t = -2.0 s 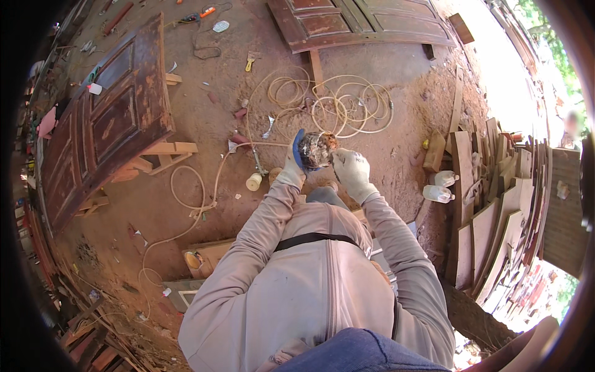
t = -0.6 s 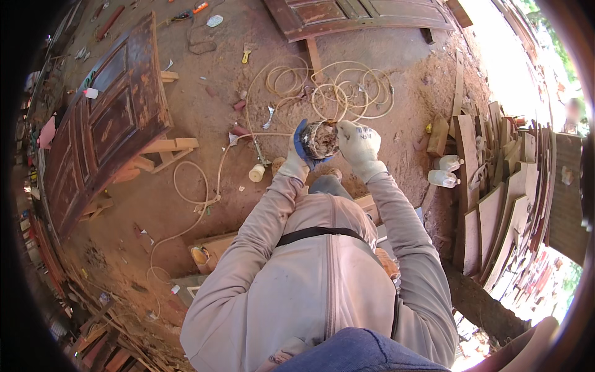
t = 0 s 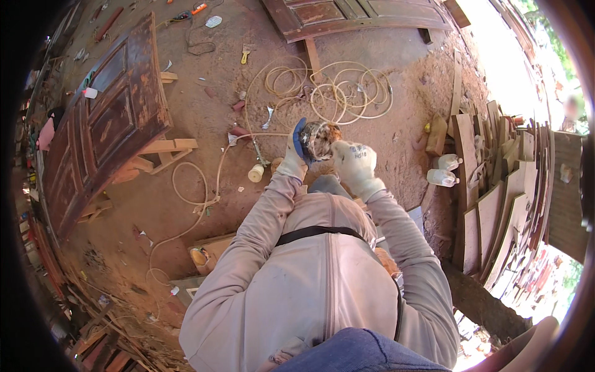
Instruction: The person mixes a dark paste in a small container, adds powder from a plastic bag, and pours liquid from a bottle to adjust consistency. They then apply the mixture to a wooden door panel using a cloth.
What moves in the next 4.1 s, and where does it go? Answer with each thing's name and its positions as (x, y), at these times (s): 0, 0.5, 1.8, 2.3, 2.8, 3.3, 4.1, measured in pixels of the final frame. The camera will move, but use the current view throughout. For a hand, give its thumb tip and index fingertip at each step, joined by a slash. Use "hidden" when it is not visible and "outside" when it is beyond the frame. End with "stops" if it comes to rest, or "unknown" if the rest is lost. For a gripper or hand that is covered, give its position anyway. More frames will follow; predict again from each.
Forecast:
small can of dark paste: (320, 140) (326, 136) (319, 125) (325, 124) (326, 125) (329, 118) (313, 107)
left hand: (304, 120)/(324, 121) (307, 118)/(329, 120) (307, 104)/(328, 107) (313, 101)/(336, 108) (318, 102)/(338, 107) (318, 96)/(340, 103) (301, 83)/(312, 86)
right hand: (334, 149)/(333, 149) (345, 129)/(343, 127) (332, 137)/(332, 132) (341, 129)/(336, 130) (347, 117)/(346, 114) (352, 110)/(350, 107) (326, 118)/(326, 118)

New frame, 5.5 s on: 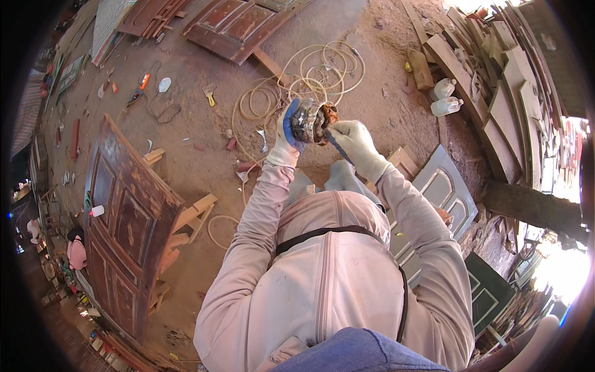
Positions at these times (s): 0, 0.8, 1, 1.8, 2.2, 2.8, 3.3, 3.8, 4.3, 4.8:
small can of dark paste: (313, 122) (319, 127) (313, 122) (316, 124) (315, 124) (317, 122) (322, 129) (327, 129) stops
thin stirring stick: hidden (330, 110) (329, 115) (326, 136) (333, 121) (329, 115) hidden hidden hidden (343, 132)
left hand: (289, 102)/(307, 101) (302, 104)/(324, 105) (291, 100)/(308, 99) (291, 105)/(310, 102) (294, 103)/(315, 103) (294, 98)/(325, 100) (304, 108)/(332, 111) stops
right hand: (328, 133)/(327, 132) (344, 117)/(339, 113) (338, 128)/(338, 128) (331, 137)/(332, 135) (338, 131)/(338, 130) (343, 121)/(340, 120) (343, 141)/(335, 139) (349, 138)/(343, 135) (357, 136)/(348, 132) (361, 138)/(353, 132)

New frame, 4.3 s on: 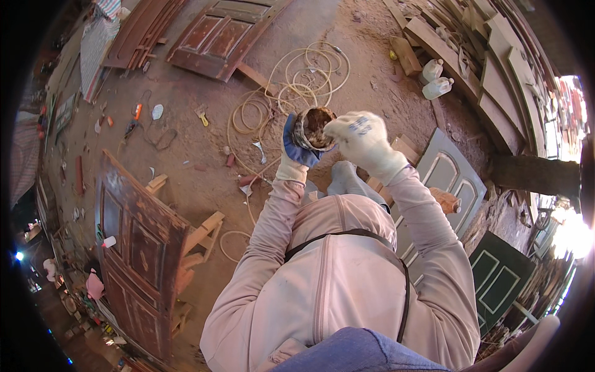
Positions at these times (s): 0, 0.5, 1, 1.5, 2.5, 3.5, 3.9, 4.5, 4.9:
small can of dark paste: (314, 128) (316, 131) (318, 134) (325, 137) (321, 143) (312, 146) (311, 147) (306, 144) (294, 147)
left hand: (289, 116)/(314, 108) (289, 118)/(312, 111) (284, 128)/(312, 115) (296, 120)/(320, 111) (291, 129)/(310, 120) (290, 128)/(317, 125) (287, 125)/(310, 121) (287, 125)/(304, 120) (273, 131)/(288, 124)
right hand: (340, 136)/(331, 133) (344, 137)/(335, 132) (351, 144)/(341, 138) (359, 134)/(355, 128) (347, 149)/(350, 145) (333, 160)/(334, 156) (338, 143)/(339, 138) (320, 142)/(318, 145) (309, 165)/(315, 166)

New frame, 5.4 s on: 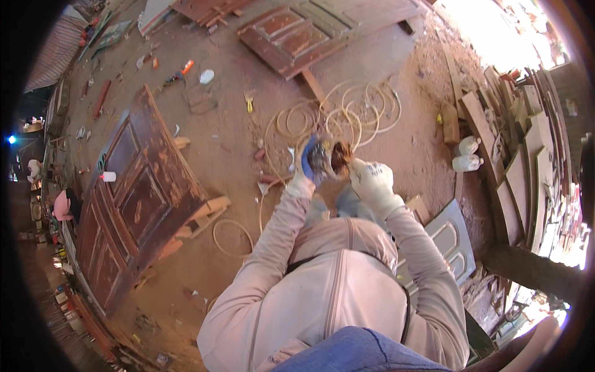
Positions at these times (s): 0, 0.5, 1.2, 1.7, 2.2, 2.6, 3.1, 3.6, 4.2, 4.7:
small can of dark paste: (330, 158) (305, 119) (286, 70) (244, 52) (191, 54) (164, 61) (145, 44) (134, 72) (103, 115) (93, 137)
thin stirring stick: hidden (315, 97) (271, 55) (248, 37) hidden hidden hidden hidden (92, 117) (81, 139)
left hand: (308, 142)/(325, 140) (283, 104)/(306, 100) (270, 61)/(287, 53) (226, 50)/(238, 43) (177, 61)/(182, 58) (156, 66)/(158, 59) (135, 56)/(139, 47) (132, 78)/(127, 84) (102, 126)/(98, 121) (93, 150)/(90, 144)
right hand: (350, 169)/(356, 173) (324, 99)/(325, 98) (293, 52)/(289, 50) (261, 37)/(255, 36) (186, 40)/(185, 45) (155, 51)/(151, 54) (138, 35)/(136, 37) (126, 63)/(128, 64) (91, 112)/(91, 115) (81, 134)/(80, 137)

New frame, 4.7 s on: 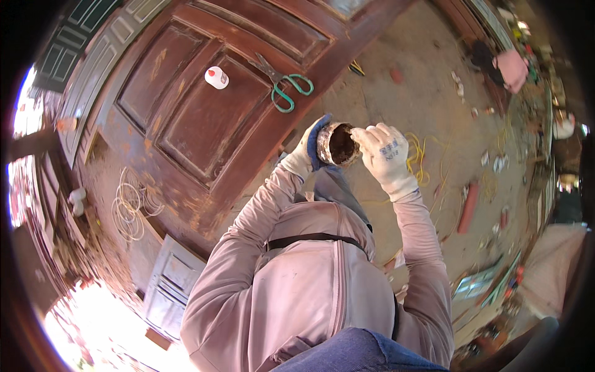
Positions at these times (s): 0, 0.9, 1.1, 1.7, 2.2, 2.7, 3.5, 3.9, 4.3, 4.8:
small can of dark paste: (337, 143) (357, 116) (342, 117) (296, 117) (282, 120) (290, 125) (291, 122) (266, 131) (258, 132) (258, 133)
thin stirring stick: (348, 133) hidden hidden (306, 114) (302, 123) (298, 132) (290, 106) (256, 121) (249, 137) (246, 141)
left hand: (325, 114)/(347, 126) (330, 106)/(330, 98) (312, 106)/(321, 102) (275, 101)/(295, 97) (279, 116)/(284, 95) (272, 112)/(285, 104) (268, 113)/(282, 105) (250, 121)/(267, 111) (256, 126)/(269, 113) (248, 128)/(261, 115)
right hand: (359, 148)/(357, 140) (369, 122)/(371, 129) (353, 107)/(365, 112) (329, 115)/(319, 112) (295, 121)/(289, 118) (320, 126)/(314, 126) (306, 96)/(301, 97) (297, 118)/(289, 114) (281, 133)/(274, 129) (277, 143)/(273, 137)

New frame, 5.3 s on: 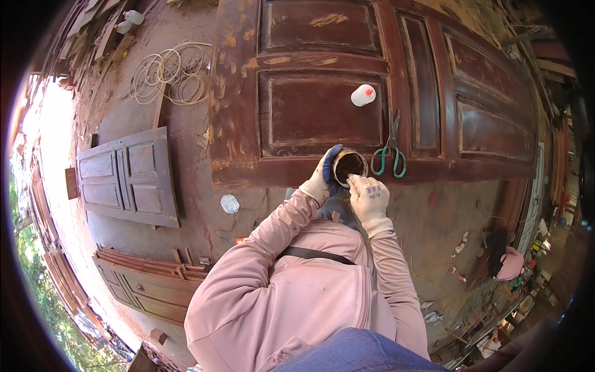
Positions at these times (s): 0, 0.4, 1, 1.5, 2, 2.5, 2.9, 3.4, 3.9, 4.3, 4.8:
small can of dark paste: (349, 166) (333, 146) (350, 154) (330, 141) (323, 130) stops
thin stirring stick: (349, 175) (342, 151) (360, 152) (325, 152) (310, 126) (310, 126) hidden hidden hidden hidden hidden
green-handled scissors: (390, 151) (390, 151) (390, 151) (390, 142) (381, 145) (378, 135) (369, 123) (389, 218) (391, 258) (424, 227) (455, 168)
small white bottle with red cap: (363, 95) (363, 95) (363, 95) (363, 95) (363, 95) (360, 93) (376, 122) (435, 201) (436, 243) (446, 220) (427, 188)
left hand: (336, 146)/(349, 151) (322, 128)/(339, 132) (340, 138)/(356, 141) (326, 138)/(330, 122) (321, 101)/(316, 70) (354, 94)/(352, 77) (365, 114)/(366, 99) (417, 190)/(430, 176) (418, 239)/(425, 222) (431, 219)/(434, 205) (418, 189)/(414, 178)
right hand: (350, 184)/(351, 180) (353, 170)/(353, 161) (365, 159)/(366, 157) (377, 156)/(389, 146) (374, 165)/(397, 150) (374, 156)/(385, 149) (368, 141)/(380, 133) (386, 239)/(396, 240) (392, 268)/(396, 269) (432, 237)/(431, 236) (439, 192)/(437, 188)

